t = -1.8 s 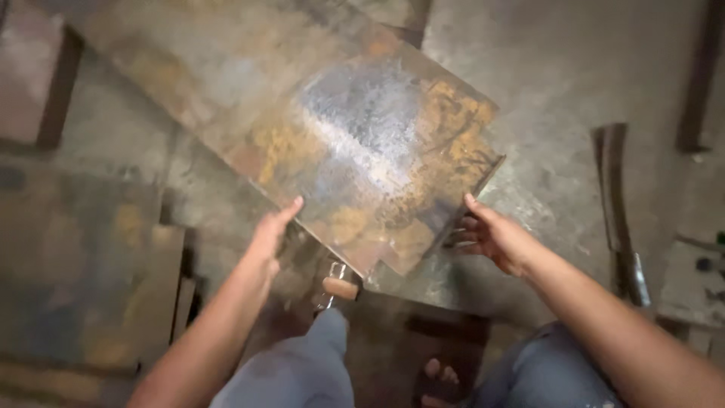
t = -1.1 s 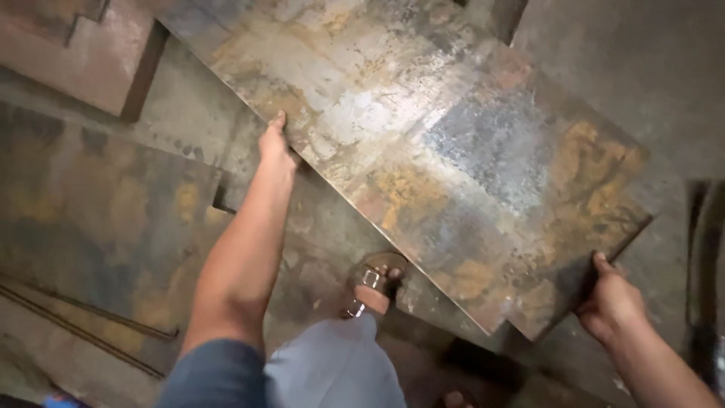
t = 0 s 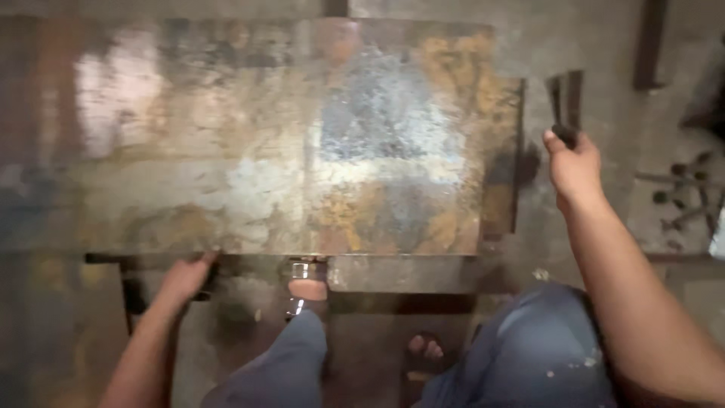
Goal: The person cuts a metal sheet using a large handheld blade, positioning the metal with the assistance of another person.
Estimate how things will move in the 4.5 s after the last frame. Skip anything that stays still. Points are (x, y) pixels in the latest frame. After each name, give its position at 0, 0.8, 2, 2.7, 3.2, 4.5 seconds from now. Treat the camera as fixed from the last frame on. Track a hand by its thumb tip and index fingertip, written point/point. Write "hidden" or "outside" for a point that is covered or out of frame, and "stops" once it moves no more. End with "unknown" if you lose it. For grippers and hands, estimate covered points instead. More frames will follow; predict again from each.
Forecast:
rusty notched metal sheet: (232, 138) (282, 136) (312, 114) stops
long curved metal blade: (565, 111) (565, 111) (565, 111) (578, 171) (564, 172) (554, 156)
small dark rag: (564, 136) (606, 168) (487, 61) (609, 248) (575, 237) hidden
left hand: (222, 247)/(202, 261) (395, 173)/(379, 157) (428, 124)/(418, 88) (484, 126)/(469, 86) (484, 129)/(474, 89) (489, 131)/(483, 94)
right hand: (548, 132)/(551, 130) (588, 168)/(586, 157) (488, 63)/(469, 58) (595, 249)/(624, 233) (567, 231)/(591, 233) (553, 211)/(556, 221)

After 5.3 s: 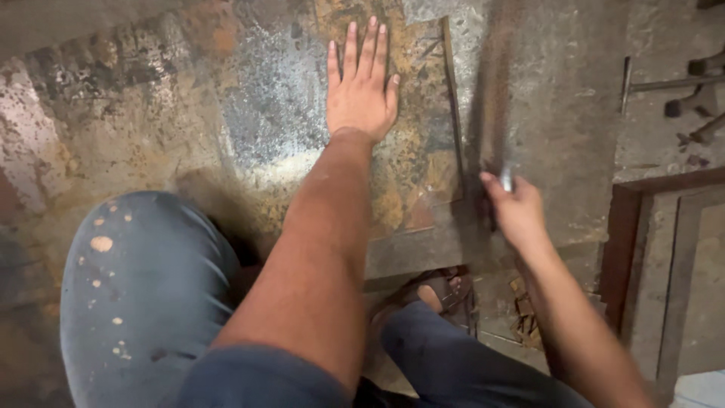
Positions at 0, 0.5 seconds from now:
long curved metal blade: (494, 108) (678, 199)
right hand: (487, 178)/(494, 191) (599, 219)/(594, 226)

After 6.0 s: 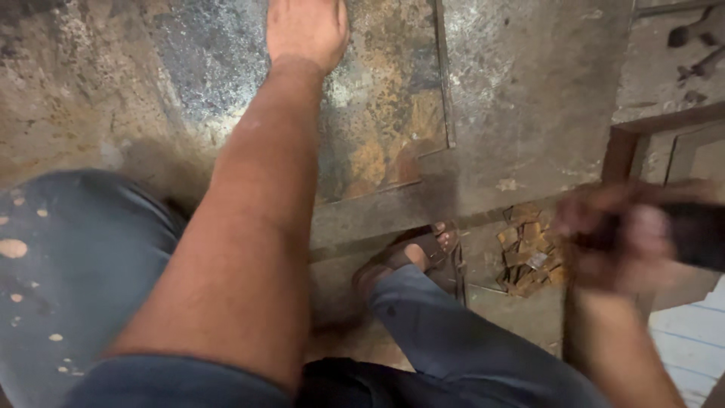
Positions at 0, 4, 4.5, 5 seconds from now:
long curved metal blade: (693, 235) (427, 132) (668, 154) (490, 89)
right hand: (538, 185)/(533, 204) (439, 232)/(436, 234) (572, 152)/(584, 171) (469, 227)/(468, 209)

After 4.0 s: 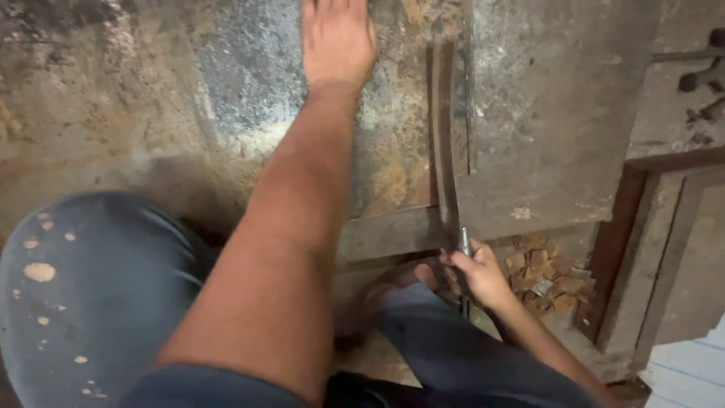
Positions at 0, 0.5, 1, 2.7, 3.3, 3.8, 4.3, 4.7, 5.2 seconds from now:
long curved metal blade: (445, 153) (682, 194) (514, 119) (717, 264) (577, 172) (502, 209) (567, 239) (657, 281) (450, 226)
right hand: (451, 252)/(447, 253) (589, 185)/(598, 203) (484, 249)/(484, 231) (612, 263)/(631, 251) (503, 306)/(500, 295) (478, 309)/(472, 310) (496, 286)/(501, 285) (557, 321)/(562, 314) (471, 315)/(483, 294)

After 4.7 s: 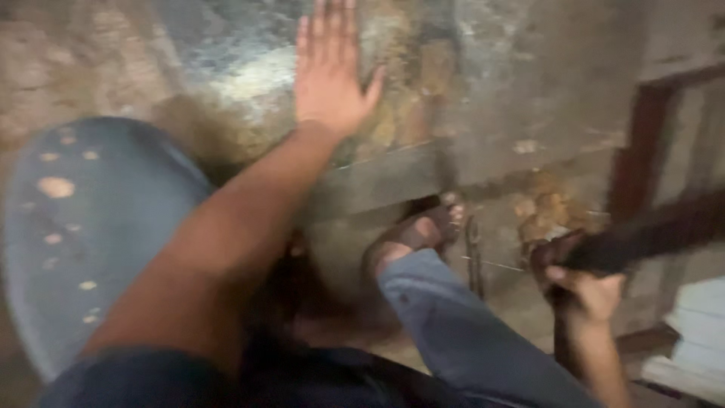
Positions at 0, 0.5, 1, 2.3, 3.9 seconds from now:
long curved metal blade: (663, 230) (447, 190) (476, 115) (466, 152) outside
left hand: (386, 65)/outside (379, 61)/outside (371, 59)/outside (384, 7)/outside (341, 4)/outside
right hand: (557, 278)/(561, 271) (471, 277)/(483, 257) (487, 215)/(483, 220) (471, 237)/(474, 231) (562, 202)/(561, 194)

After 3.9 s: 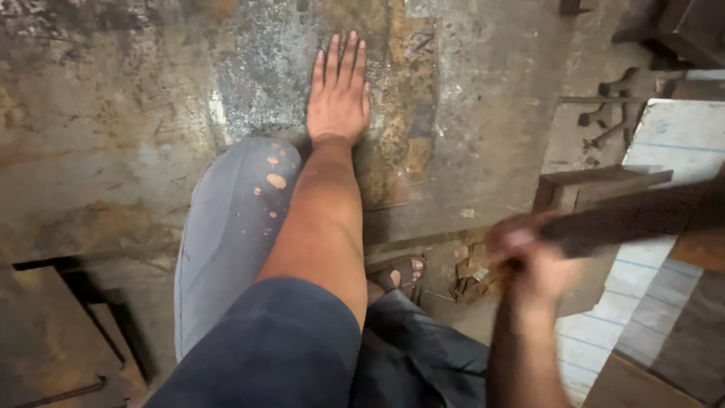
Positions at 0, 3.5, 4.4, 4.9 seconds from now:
long curved metal blade: (646, 213) (611, 360) (501, 150) (442, 123)
left hand: (363, 87)/(357, 41) (360, 72)/(359, 30) (352, 80)/(355, 33) (341, 63)/(324, 22)
right hand: (523, 242)/(522, 237) (490, 335)/(497, 330) (440, 193)/(442, 194) (440, 210)/(442, 216)

